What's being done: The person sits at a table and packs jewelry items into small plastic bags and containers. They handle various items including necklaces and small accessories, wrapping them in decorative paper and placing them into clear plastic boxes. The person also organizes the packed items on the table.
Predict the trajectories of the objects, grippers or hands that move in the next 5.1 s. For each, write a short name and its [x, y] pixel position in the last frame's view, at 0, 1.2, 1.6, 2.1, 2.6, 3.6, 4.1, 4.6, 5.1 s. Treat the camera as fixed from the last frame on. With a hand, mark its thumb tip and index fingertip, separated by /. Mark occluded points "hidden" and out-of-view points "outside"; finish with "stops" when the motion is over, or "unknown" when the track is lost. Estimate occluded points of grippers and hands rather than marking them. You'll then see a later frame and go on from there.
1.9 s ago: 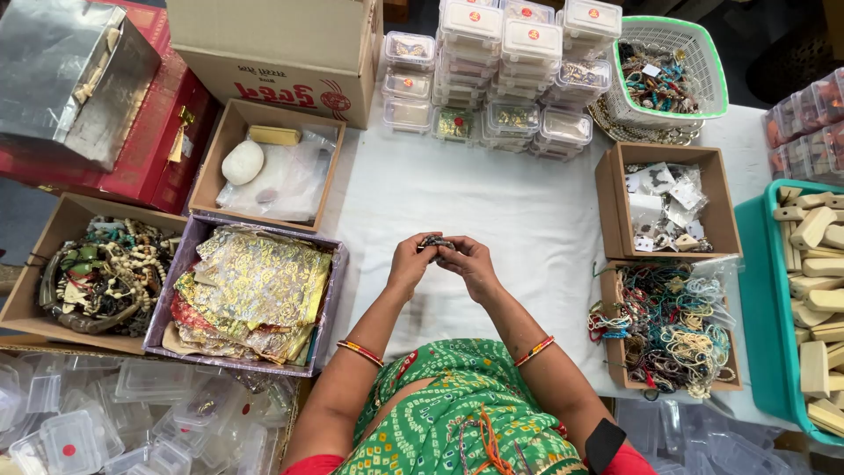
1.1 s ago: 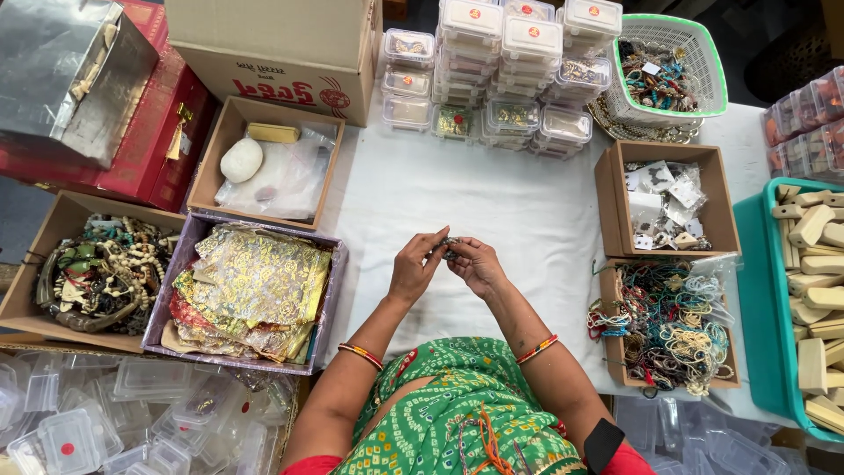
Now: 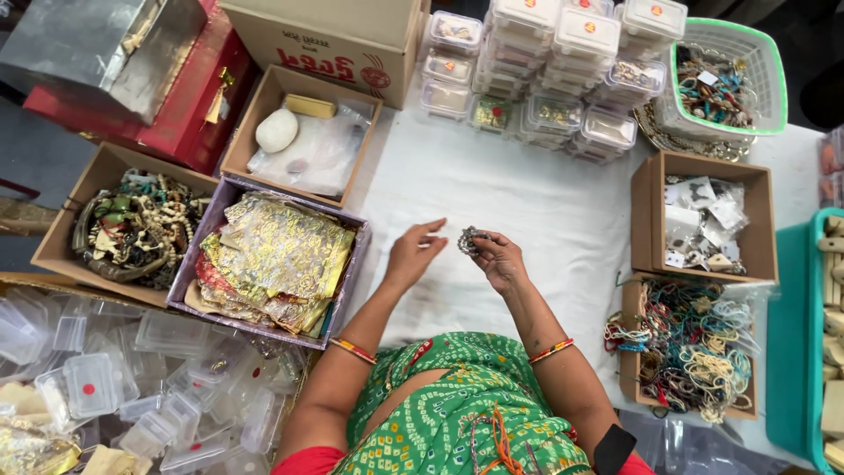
dark metallic beaded jewelry piece: [471, 241] [491, 251] [493, 250] [493, 253] [496, 251] [491, 253] [489, 251] [508, 256] [487, 266]
clear plastic bag with a round pendant: [306, 160] [304, 158] [317, 140] [466, 214] [459, 224] [303, 117] stops
clear plastic bag: hidden hidden hidden hidden hidden [343, 150] [443, 198] [454, 215] [458, 216]
left hand: [446, 240]/[445, 221] [349, 162]/[336, 156] [315, 130]/[310, 118] [462, 239]/[468, 240] [460, 237]/[453, 230] [362, 161]/[367, 157] [445, 205]/[434, 190] [453, 244]/[463, 242] [453, 243]/[460, 240]
right hand: [478, 239]/[481, 231] [499, 249]/[500, 243] [500, 248]/[502, 242] [501, 251]/[502, 245] [501, 249]/[502, 243] [499, 252]/[499, 246] [498, 252]/[499, 245] [513, 255]/[514, 249] [483, 274]/[480, 260]

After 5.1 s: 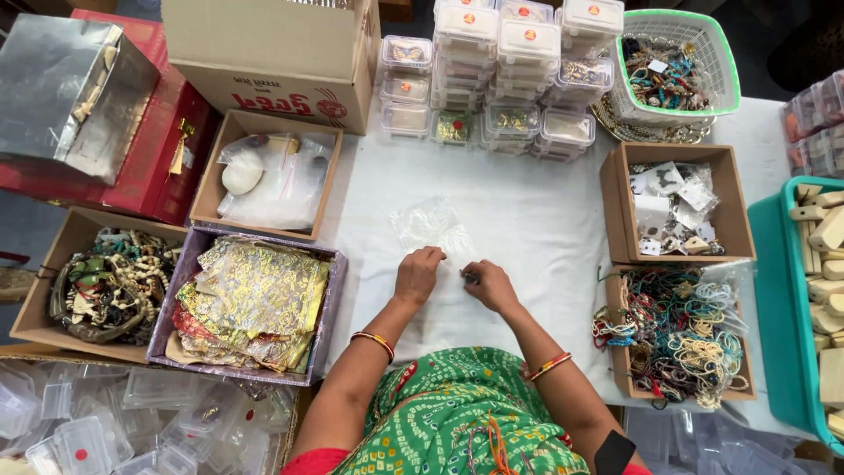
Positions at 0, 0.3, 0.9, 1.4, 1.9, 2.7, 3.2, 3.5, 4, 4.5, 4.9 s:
dark metallic beaded jewelry piece: [471, 277] [461, 253] [455, 248] [455, 240] [451, 248] [444, 261] [439, 266] [445, 267] [437, 272] [442, 239] [435, 247]
clear plastic bag: [434, 232] [431, 228] [433, 221] [449, 232] [458, 225] [460, 234] [452, 234] [454, 235] [422, 234] [465, 224] [465, 235]
left hand: [433, 259]/[439, 256] [436, 265]/[449, 247] [445, 250]/[454, 233] [442, 237]/[457, 229] [459, 240]/[434, 214] [429, 244]/[433, 240] [436, 248]/[437, 227] [432, 250]/[448, 237] [422, 255]/[442, 241] [444, 236]/[452, 224] [425, 229]/[441, 226]
right hand: [467, 286]/[463, 272] [458, 256]/[463, 243] [453, 268]/[455, 251] [452, 267]/[455, 247] [476, 237]/[480, 236] [483, 265]/[489, 242] [480, 265]/[490, 255] [482, 258]/[484, 252] [436, 255]/[441, 251] [509, 242]/[512, 234] [492, 254]/[494, 245]

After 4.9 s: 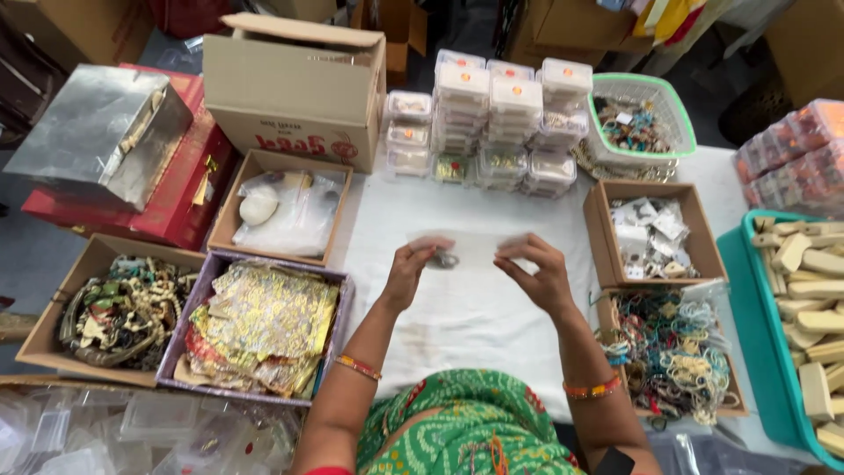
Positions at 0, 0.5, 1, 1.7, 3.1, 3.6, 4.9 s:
dark metallic beaded jewelry piece: [443, 259] [449, 286] [443, 296] [443, 289] hidden [447, 283] [450, 287]
clear plastic bag: [471, 248] [478, 258] [469, 280] [468, 273] [462, 288] [467, 289] [460, 293]
left hand: [433, 244]/[448, 242] [449, 264]/[459, 269] [444, 283]/[451, 279] [440, 279]/[448, 244] [443, 293]/[451, 285] [443, 307]/[453, 293] [450, 305]/[459, 291]
right hand: [497, 263]/[499, 255] [505, 254]/[519, 227] [493, 279]/[493, 273] [486, 275]/[490, 242] [483, 296]/[476, 292] [488, 306]/[481, 296] [466, 319]/[474, 285]

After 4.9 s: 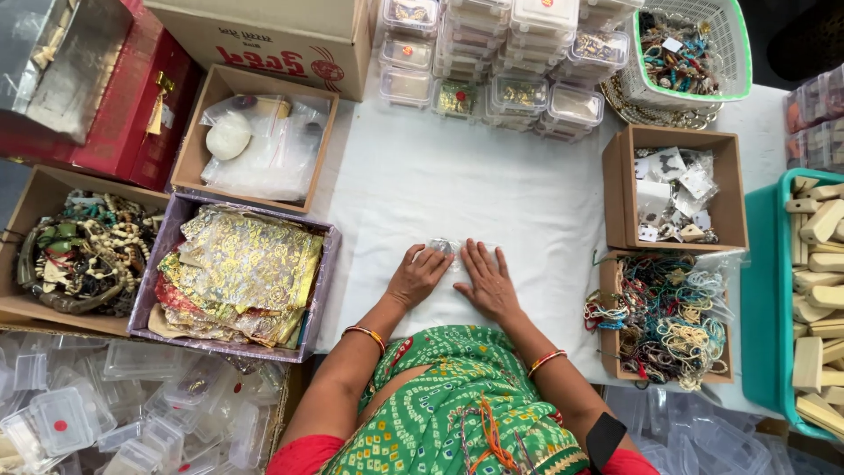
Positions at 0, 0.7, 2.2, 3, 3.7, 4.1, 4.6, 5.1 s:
dark metallic beaded jewelry piece: [439, 248] hidden [459, 263] [464, 254] [458, 255] [460, 259] [458, 258] [452, 256]
clear plastic bag: [450, 255] [471, 258] [462, 250] [467, 243] [460, 247] [460, 253] [458, 255] [453, 253]
left hand: [438, 268]/[449, 253] [450, 265]/[456, 259] [454, 245]/[453, 245] [457, 240]/[461, 239] [449, 240]/[460, 233] [451, 239]/[456, 235] [449, 241]/[462, 235] [445, 242]/[459, 235]
right hand: [455, 283]/[466, 246] [487, 258]/[499, 246] [473, 249]/[468, 239] [471, 254]/[466, 250] [471, 243]/[468, 243] [472, 244]/[472, 238] [477, 248]/[468, 240] [470, 246]/[463, 237]

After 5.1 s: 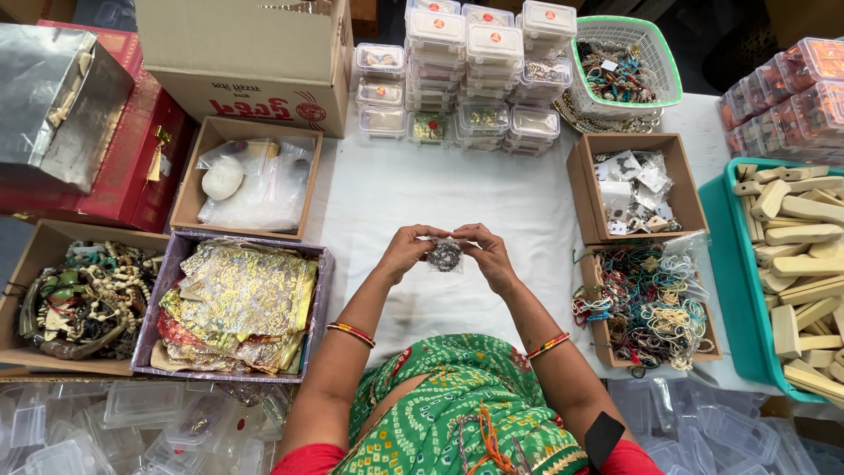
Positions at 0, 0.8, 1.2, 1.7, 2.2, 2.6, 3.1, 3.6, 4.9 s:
dark metallic beaded jewelry piece: [444, 256] [431, 265] [429, 268] [439, 264] [465, 254] [499, 251] [498, 254] [497, 253] [476, 255]
clear plastic bag: [444, 253] [429, 257] [429, 264] [439, 260] [463, 252] [499, 250] [498, 252] [496, 252] [476, 254]
gold and silver patterned pouch: hidden hidden hidden hidden hidden [257, 275] [256, 283] [211, 296] [421, 213]
left hand: [436, 245]/[448, 236] [429, 252]/[420, 236] [421, 247]/[420, 236] [439, 251]/[437, 251] [451, 271]/[458, 265] [287, 262]/[280, 254] [218, 304]/[201, 283] [277, 320]/[245, 300] [431, 251]/[436, 240]
right hand: [460, 245]/[452, 237] [441, 251]/[439, 235] [436, 256]/[434, 251] [452, 260]/[446, 246] [472, 241]/[467, 240] [511, 242]/[505, 241] [509, 244]/[503, 243] [508, 244]/[503, 244] [492, 256]/[489, 244]

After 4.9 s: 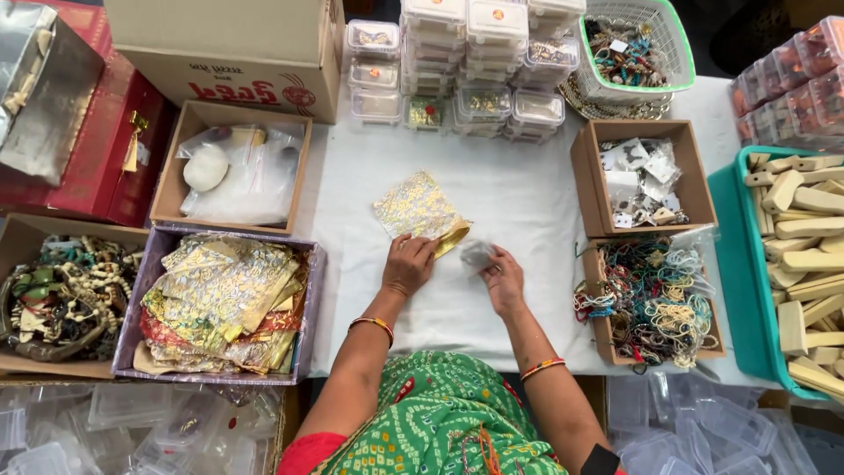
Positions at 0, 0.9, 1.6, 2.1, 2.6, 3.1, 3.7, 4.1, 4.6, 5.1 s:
dark metallic beaded jewelry piece: [477, 256] [449, 245] hidden hidden hidden hidden hidden hidden hidden hidden
clear plastic bag: [477, 255] [449, 243] hidden hidden hidden hidden hidden hidden hidden hidden
gold and silver patterned pouch: [421, 214] [420, 214] [413, 208] [414, 204] [415, 202] [412, 202] [428, 204] [410, 216] [440, 264] [442, 272]
left hand: [431, 253]/[436, 242] [422, 255]/[428, 233] [426, 252]/[435, 233] [426, 250]/[435, 228] [427, 248]/[437, 229] [425, 211]/[413, 188] [413, 226]/[407, 189] [395, 242]/[370, 219] [417, 265]/[415, 257] [419, 272]/[418, 260]
right hand: [494, 257]/[491, 244] [464, 248]/[466, 239] [443, 257]/[442, 241] [421, 246]/[415, 227] [412, 234]/[408, 210] [408, 234]/[412, 198] [435, 228]/[422, 215] [426, 197]/[418, 170] [466, 260]/[465, 253] [467, 258]/[467, 253]

